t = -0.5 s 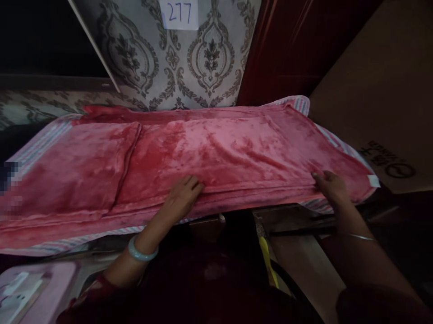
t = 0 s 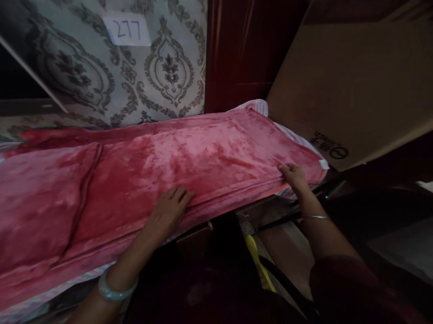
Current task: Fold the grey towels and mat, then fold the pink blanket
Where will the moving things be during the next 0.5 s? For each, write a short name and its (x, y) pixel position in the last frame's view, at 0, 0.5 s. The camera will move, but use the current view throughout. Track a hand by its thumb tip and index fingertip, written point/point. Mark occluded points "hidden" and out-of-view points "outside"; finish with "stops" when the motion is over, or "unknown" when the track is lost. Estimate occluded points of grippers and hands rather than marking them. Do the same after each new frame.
pink fleece blanket: (157, 171) (164, 166)
left hand: (183, 203)/(192, 195) (200, 199)/(212, 195)

